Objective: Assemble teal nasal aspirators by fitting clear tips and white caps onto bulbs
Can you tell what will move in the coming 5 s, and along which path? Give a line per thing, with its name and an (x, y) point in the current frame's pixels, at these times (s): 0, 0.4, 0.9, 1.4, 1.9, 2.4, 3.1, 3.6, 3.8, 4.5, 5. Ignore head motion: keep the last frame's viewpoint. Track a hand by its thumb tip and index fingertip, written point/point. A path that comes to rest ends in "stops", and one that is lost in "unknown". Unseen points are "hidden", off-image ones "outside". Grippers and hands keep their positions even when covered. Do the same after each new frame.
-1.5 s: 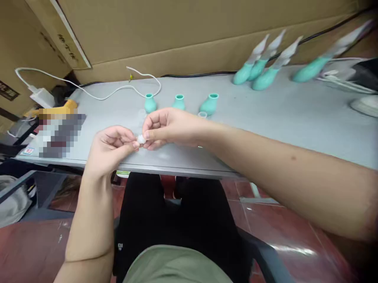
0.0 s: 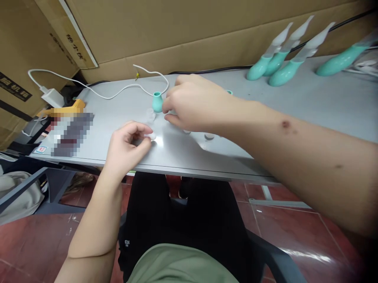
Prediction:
white pointed nozzle tip: (151, 137) (159, 131) stops
clear plastic connector tube: (151, 117) (151, 116) (152, 114) (160, 90) (169, 79) (169, 83) (169, 86) (169, 89) (168, 89) (168, 90) (169, 94)
left hand: (149, 141)/(151, 133) (156, 135)/(162, 127) (148, 120)/(152, 107) (156, 93)/(150, 93) (174, 88)/(164, 73) (178, 84)/(172, 69) (175, 86)/(171, 80) (175, 89)/(172, 82) (176, 84)/(172, 79) (175, 87)/(171, 85) (174, 98)/(174, 88)

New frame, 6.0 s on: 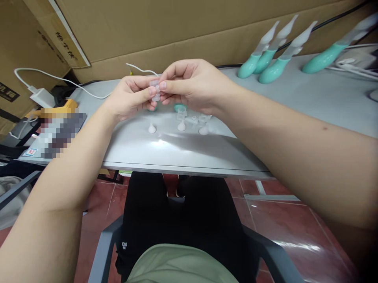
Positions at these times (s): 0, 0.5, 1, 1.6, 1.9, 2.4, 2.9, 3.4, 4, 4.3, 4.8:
clear plastic connector tube: (155, 90) (156, 89) (155, 88) (156, 90) (156, 88) (149, 79) (151, 86) (160, 78) (172, 67) (171, 70) (158, 80)
teal aspirator bulb: (152, 107) (152, 107) (152, 107) (152, 107) (152, 107) (152, 107) (152, 107) (152, 107) (150, 97) (151, 98) (148, 91)
left hand: (166, 91)/(160, 93) (166, 89)/(162, 93) (163, 86)/(161, 94) (163, 90)/(161, 96) (164, 84)/(159, 96) (163, 80)/(154, 92) (171, 83)/(159, 96) (139, 64)/(132, 44) (158, 104)/(155, 95) (163, 99)/(158, 98) (167, 90)/(161, 93)
right hand: (152, 89)/(161, 85) (145, 90)/(164, 85) (145, 92)/(163, 84) (146, 92)/(163, 85) (146, 89)/(164, 81) (148, 85)/(160, 76) (147, 82)/(157, 76) (160, 60)/(166, 67) (159, 67)/(166, 78) (156, 70)/(164, 79) (155, 70)/(160, 78)

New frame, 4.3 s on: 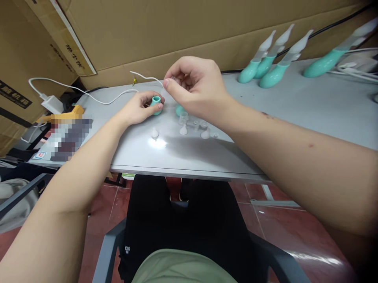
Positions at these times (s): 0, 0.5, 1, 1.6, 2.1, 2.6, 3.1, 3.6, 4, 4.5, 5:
white pointed nozzle tip: (155, 134) (155, 134) (155, 134) (155, 134) (155, 134) (155, 134) (155, 134) (155, 134) (155, 134) (155, 128) (155, 123)
clear plastic connector tube: (175, 81) (163, 90) (162, 93) (164, 100) hidden hidden hidden hidden (151, 85) stops
teal aspirator bulb: (156, 105) (154, 99) (150, 98) (152, 104) (153, 107) (153, 106) (153, 102) (153, 106) (141, 95) stops
left hand: (168, 106)/(162, 105) (172, 99)/(165, 100) (167, 97)/(160, 96) (172, 109)/(156, 108) (169, 113)/(154, 111) (173, 111)/(157, 109) (176, 107)/(164, 101) (173, 111)/(159, 109) (160, 93)/(149, 98) (160, 91)/(149, 103) (159, 90)/(150, 103)
right hand: (162, 81)/(169, 89) (160, 82)/(166, 88) (159, 91)/(169, 88) (162, 101)/(167, 100) (165, 102)/(168, 101) (160, 102)/(168, 101) (161, 98)/(170, 97) (160, 104)/(169, 99) (158, 107)/(153, 92) (156, 128)/(162, 136) (156, 122)/(152, 127)

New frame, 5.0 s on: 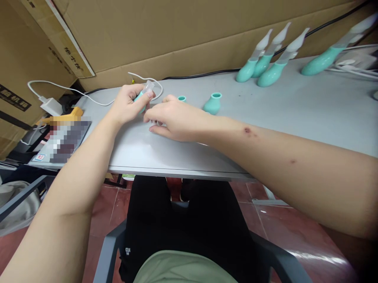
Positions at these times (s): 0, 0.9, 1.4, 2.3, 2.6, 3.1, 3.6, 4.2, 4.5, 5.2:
white pointed nozzle tip: (152, 123) (156, 95) (158, 90) stops
clear plastic connector tube: (148, 87) (150, 90) (151, 93) (152, 96) (152, 96) (152, 97) stops
teal aspirator bulb: (139, 97) (140, 99) (141, 100) (143, 102) stops
left hand: (155, 91)/(147, 103) (156, 93)/(147, 105) (160, 97)/(149, 106) (162, 100)/(147, 110) (161, 99)/(149, 109) (162, 100)/(149, 110) (163, 100)/(150, 110) (163, 104)/(149, 110) (163, 102)/(148, 111) (165, 105)/(149, 111)
right hand: (154, 123)/(150, 127) (154, 94)/(155, 97) (158, 93)/(156, 93) (150, 89)/(154, 93) (151, 90)/(155, 92) (155, 92)/(157, 92) (157, 93)/(155, 89) (155, 94)/(155, 88) (154, 90)/(156, 87) (160, 94)/(161, 89)

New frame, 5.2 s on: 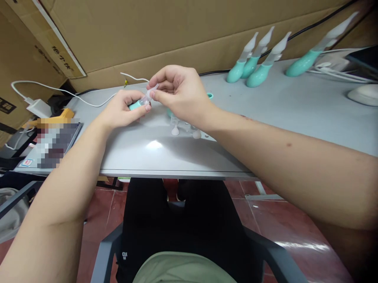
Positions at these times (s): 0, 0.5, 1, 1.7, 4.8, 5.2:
white pointed nozzle tip: (152, 92) (151, 93) (150, 94) (151, 94) (137, 83) (137, 83)
clear plastic connector tube: (145, 100) (144, 100) (143, 99) (145, 100) (139, 94) hidden
teal aspirator bulb: (135, 105) (136, 105) (135, 104) (137, 105) (141, 100) (141, 100)
white pointed nozzle tip: (175, 131) (175, 131) (175, 131) (175, 131) (173, 128) (162, 98)
left hand: (157, 106)/(142, 112) (157, 107)/(142, 112) (155, 106)/(145, 109) (156, 107)/(146, 110) (175, 127)/(166, 122) (162, 98)/(149, 95)
right hand: (152, 95)/(152, 90) (150, 98)/(151, 91) (148, 97)/(151, 97) (149, 100)/(150, 95) (186, 122)/(185, 129) (174, 94)/(178, 88)

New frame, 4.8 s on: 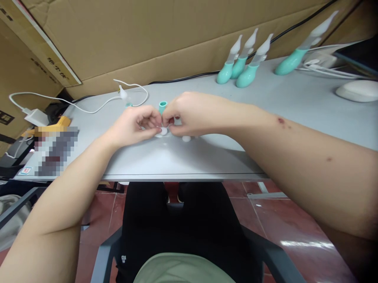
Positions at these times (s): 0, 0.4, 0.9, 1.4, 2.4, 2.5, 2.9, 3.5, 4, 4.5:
white pointed nozzle tip: (163, 131) (152, 103) (152, 100) (152, 99) (151, 107) (152, 107) (152, 111) (154, 117) (152, 109) (157, 134)
left hand: (163, 131)/(156, 126) (149, 104)/(138, 101) (149, 101)/(140, 100) (150, 106)/(141, 101) (153, 109)/(151, 104) (153, 110)/(150, 105) (153, 117)/(150, 110) (155, 121)/(153, 115) (154, 116)/(150, 106) (155, 137)/(158, 137)
right hand: (175, 125)/(174, 132) (159, 100)/(161, 95) (158, 99)/(159, 96) (150, 101)/(157, 99) (144, 112)/(155, 102) (143, 113)/(154, 103) (145, 117)/(160, 110) (145, 124)/(163, 114) (156, 105)/(165, 109) (181, 122)/(183, 129)

